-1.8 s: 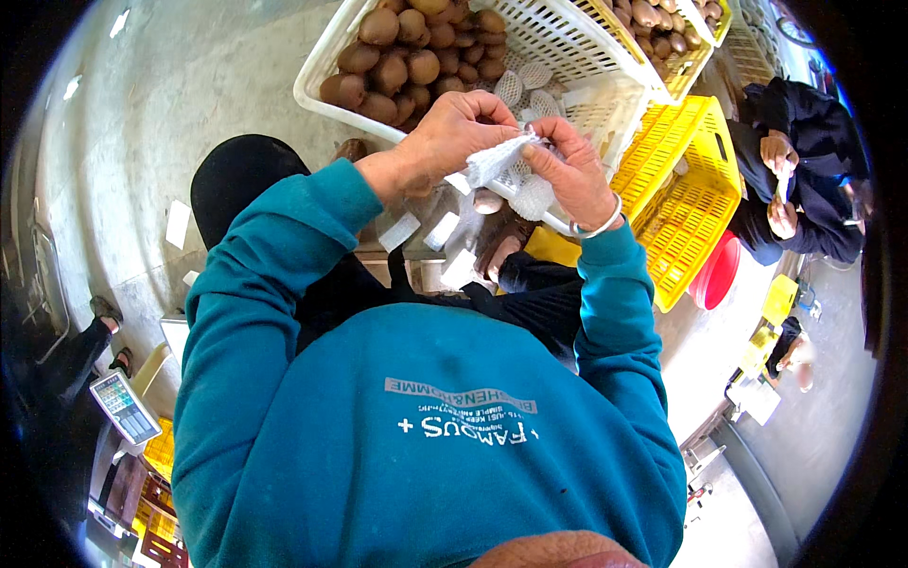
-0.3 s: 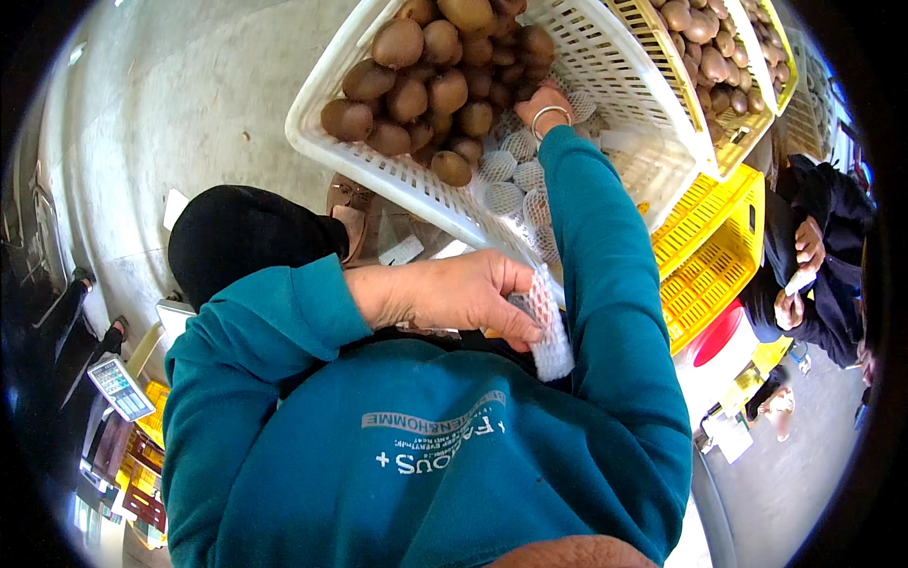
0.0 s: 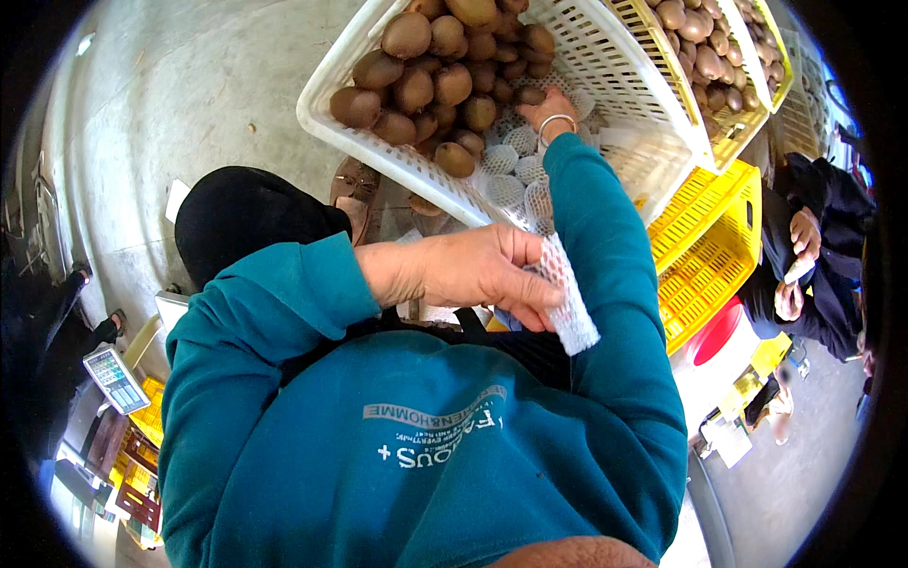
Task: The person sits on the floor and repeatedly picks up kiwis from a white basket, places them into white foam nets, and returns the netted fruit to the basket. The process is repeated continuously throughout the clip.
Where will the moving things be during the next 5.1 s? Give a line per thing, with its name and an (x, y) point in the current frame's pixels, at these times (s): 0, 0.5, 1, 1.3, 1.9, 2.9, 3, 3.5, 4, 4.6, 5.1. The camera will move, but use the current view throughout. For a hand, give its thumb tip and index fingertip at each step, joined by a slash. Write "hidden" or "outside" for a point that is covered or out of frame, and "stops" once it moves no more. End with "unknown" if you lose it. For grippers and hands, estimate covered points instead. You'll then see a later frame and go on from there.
white foam net: (567, 295) (530, 106) (547, 163) (627, 239) (614, 187) (564, 179) (560, 182) (576, 144) hidden hidden hidden
brown kiwi: (529, 97) (628, 118) (564, 191) (600, 268) (595, 207) (562, 184) (559, 185) (576, 144) hidden hidden hidden
white foam net: hidden (614, 195) (584, 274) (558, 311) (573, 256) (552, 265) (559, 256) (567, 178) (531, 231) (538, 232) (571, 245)
left hand: (560, 293)/(569, 298) (547, 152)/(553, 117) (559, 212)/(567, 170) (584, 285)/(611, 230) (589, 228)/(604, 185) (566, 189)/(566, 155) (565, 194)/(566, 163) (536, 202)/(533, 185) (556, 207)/(562, 182) (545, 209)/(548, 201) (549, 219)/(545, 213)
right hand: (521, 106)/(552, 94) (600, 140)/(633, 106) (602, 207)/(610, 176) (609, 212)/(569, 224) (628, 199)/(625, 191) (596, 193)/(588, 164) (591, 183)/(582, 164) (587, 139)/(591, 143) (587, 151)/(541, 142) (553, 219)/(557, 196) (579, 210)/(571, 199)

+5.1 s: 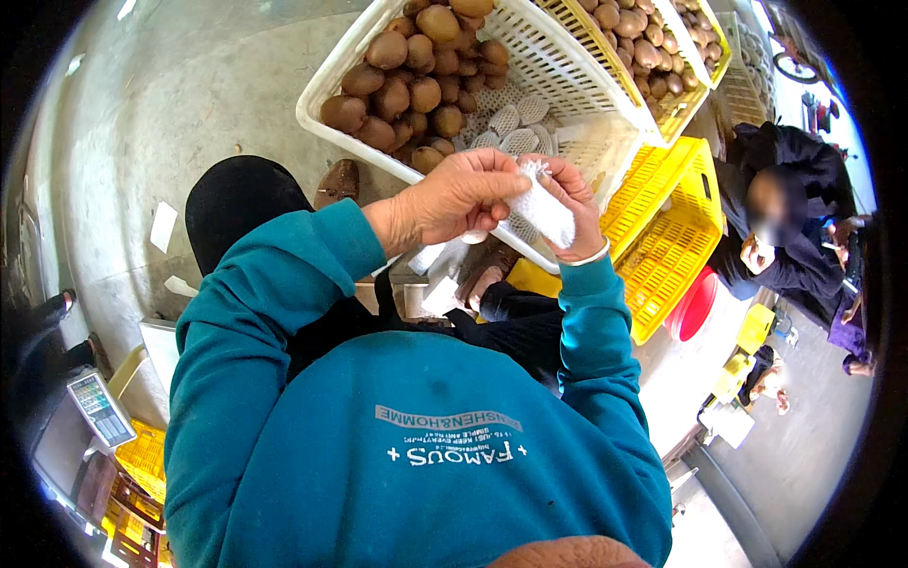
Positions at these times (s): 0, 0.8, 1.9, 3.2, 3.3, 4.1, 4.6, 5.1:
white foam net: (542, 206) (549, 192) (522, 124) (558, 131) (555, 129) (534, 142) (540, 151) (518, 153)
brown kiwi: hidden (498, 58) (548, 148) (554, 151) (551, 147) (534, 145) (540, 153) (518, 154)
left hand: (520, 181)/(516, 181) (535, 196)/(554, 188) (535, 169)/(537, 133) (551, 169)/(543, 129) (549, 166)/(537, 125) (530, 153)/(528, 126) (527, 152)/(528, 147) (510, 165)/(513, 160)
right hand: (544, 178)/(537, 170) (488, 59)/(507, 66) (552, 160)/(555, 138) (597, 145)/(608, 151) (587, 149)/(598, 155) (553, 153)/(575, 130) (573, 145)/(560, 132) (529, 156)/(536, 134)

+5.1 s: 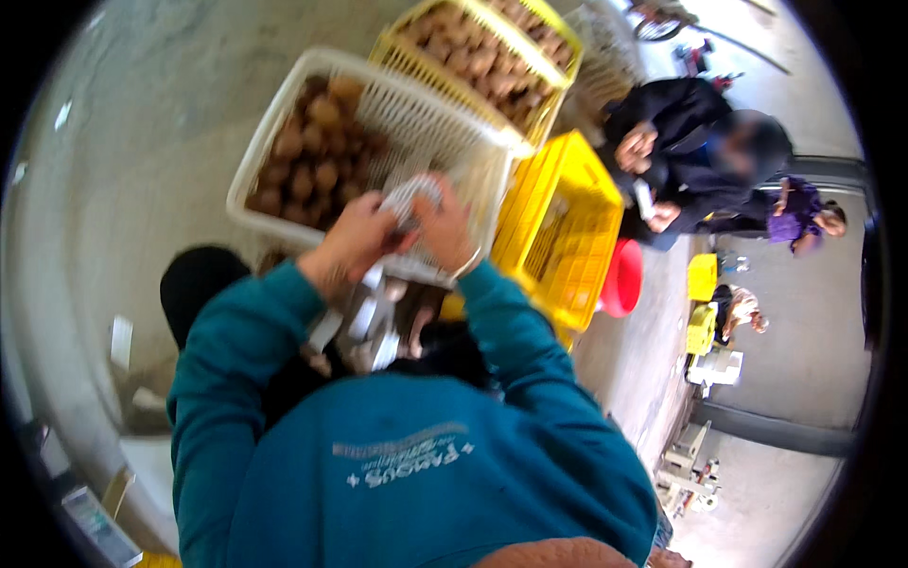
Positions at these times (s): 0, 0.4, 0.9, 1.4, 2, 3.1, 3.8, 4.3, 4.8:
white foam net: (411, 199) (454, 208) hidden hidden hidden hidden hidden hidden hidden
brown kiwi: (411, 200) (454, 208) hidden hidden hidden hidden hidden hidden hidden
white foam net: hidden hidden hidden hidden hidden (453, 226) (443, 268) (425, 252) (418, 251)
left hand: (407, 210)/(409, 206) (439, 292)/(441, 281) (435, 313)/(433, 295) (423, 344)/(426, 323) (416, 325)/(419, 304) (442, 244)/(466, 225) (425, 287)/(427, 278) (420, 262)/(418, 254) (414, 261)/(417, 257)
right hand: (421, 198)/(422, 180) (450, 209)/(468, 193) (405, 201)/(405, 198) (446, 206)/(447, 206) (457, 197)/(460, 196) (456, 230)/(449, 234) (443, 251)/(441, 266) (393, 177)/(395, 192) (386, 135)/(389, 143)

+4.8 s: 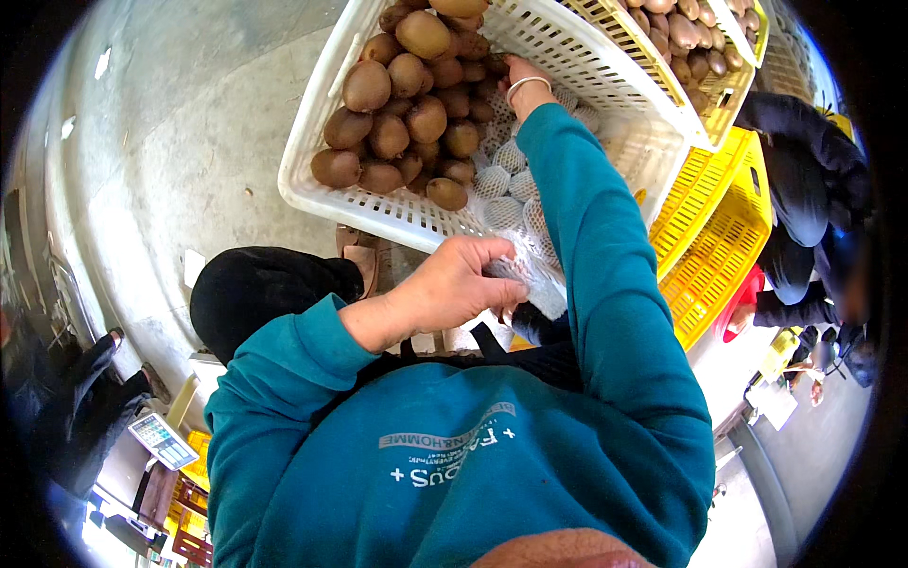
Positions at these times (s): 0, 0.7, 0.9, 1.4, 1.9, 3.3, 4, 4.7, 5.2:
white foam net: (531, 277) (466, 117) (502, 138) (581, 212) (602, 239) (542, 226) (534, 223) (531, 221) (573, 181)
brown kiwi: (497, 64) (585, 90) (541, 186) (582, 323) (600, 297) (540, 269) (547, 250) (543, 246) (573, 190)
left hand: (522, 294)/(528, 282) (469, 143)/(476, 114) (516, 179)/(518, 135) (559, 296)/(578, 228) (574, 300)/(587, 230) (537, 264)/(532, 213) (527, 237)/(532, 177) (539, 243)/(551, 210) (501, 333)/(524, 293)
right hand: (510, 52)/(513, 62) (601, 98)/(593, 65) (564, 188)/(575, 120) (659, 202)/(635, 163) (640, 236)/(630, 211) (580, 236)/(583, 219) (544, 233)/(531, 194) (516, 214)/(527, 186) (582, 173)/(583, 155)

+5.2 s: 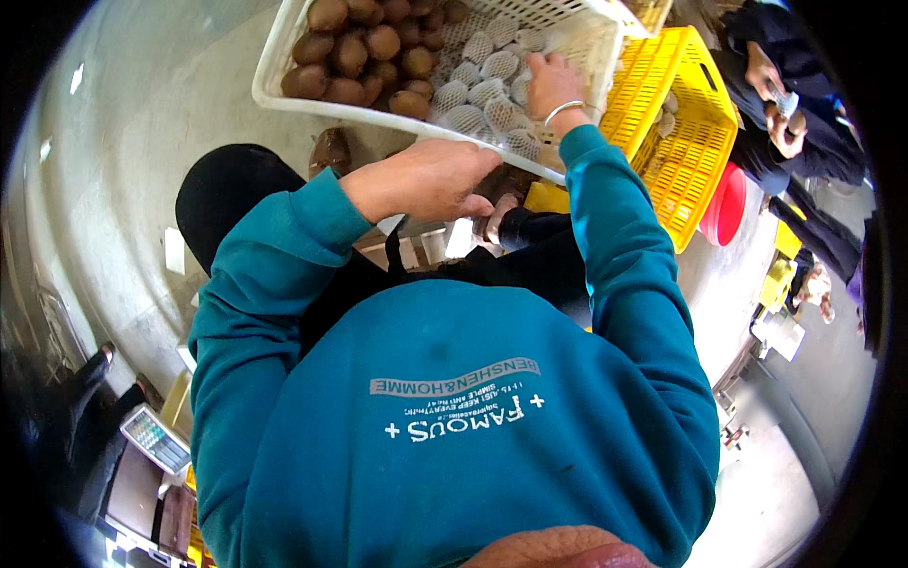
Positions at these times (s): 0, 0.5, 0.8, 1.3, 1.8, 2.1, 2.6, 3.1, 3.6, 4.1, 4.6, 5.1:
white foam net: hidden hidden hidden hidden hidden hidden hidden hidden hidden (462, 103) (475, 51) (479, 59)
left hand: (481, 207)/(496, 164) (479, 250)/(491, 209) (484, 248)/(493, 204) (479, 246)/(488, 203) (478, 247)/(489, 201) (479, 243)/(487, 199) (478, 245)/(482, 207) (475, 233)/(478, 200) (474, 229)/(481, 198) (479, 247)/(484, 204) (479, 238)/(487, 198) (488, 213)/(492, 173)
right hand: (533, 75)/(531, 61) (452, 104)/(448, 86) (449, 114)/(452, 89) (519, 47)/(510, 22) (439, 129)/(443, 100) (458, 99)/(456, 74) (463, 85)/(455, 76) (437, 94)/(444, 84) (441, 97)/(445, 93) (452, 95)/(454, 93) (455, 11)/(449, 17) (459, 22)/(461, 31)

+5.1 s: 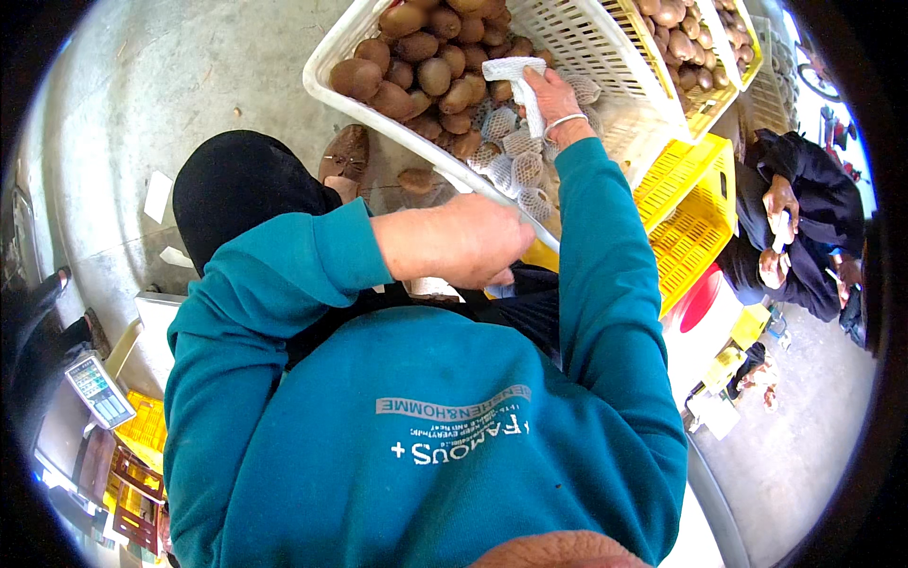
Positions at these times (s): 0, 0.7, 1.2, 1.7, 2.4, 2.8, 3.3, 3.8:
white foam net: (511, 67) (559, 129) (543, 155) (555, 218) (628, 239) (583, 293) hidden hidden
white foam net: (529, 108) (580, 215) (585, 208) (550, 255) (588, 256) (583, 197) (573, 139) (500, 149)
left hand: (500, 274)/(515, 237) (581, 172)/(587, 127) (577, 166)/(590, 139) (551, 186)/(558, 184) (597, 229)/(617, 235) (547, 258)/(627, 259) outside outside
right hand: (526, 66)/(522, 74) (588, 155)/(567, 135) (577, 153)/(579, 135) (563, 181)/(559, 177) (652, 169)/(623, 144) (598, 159)/(563, 107) (553, 60)/(547, 49) (475, 114)/(488, 115)

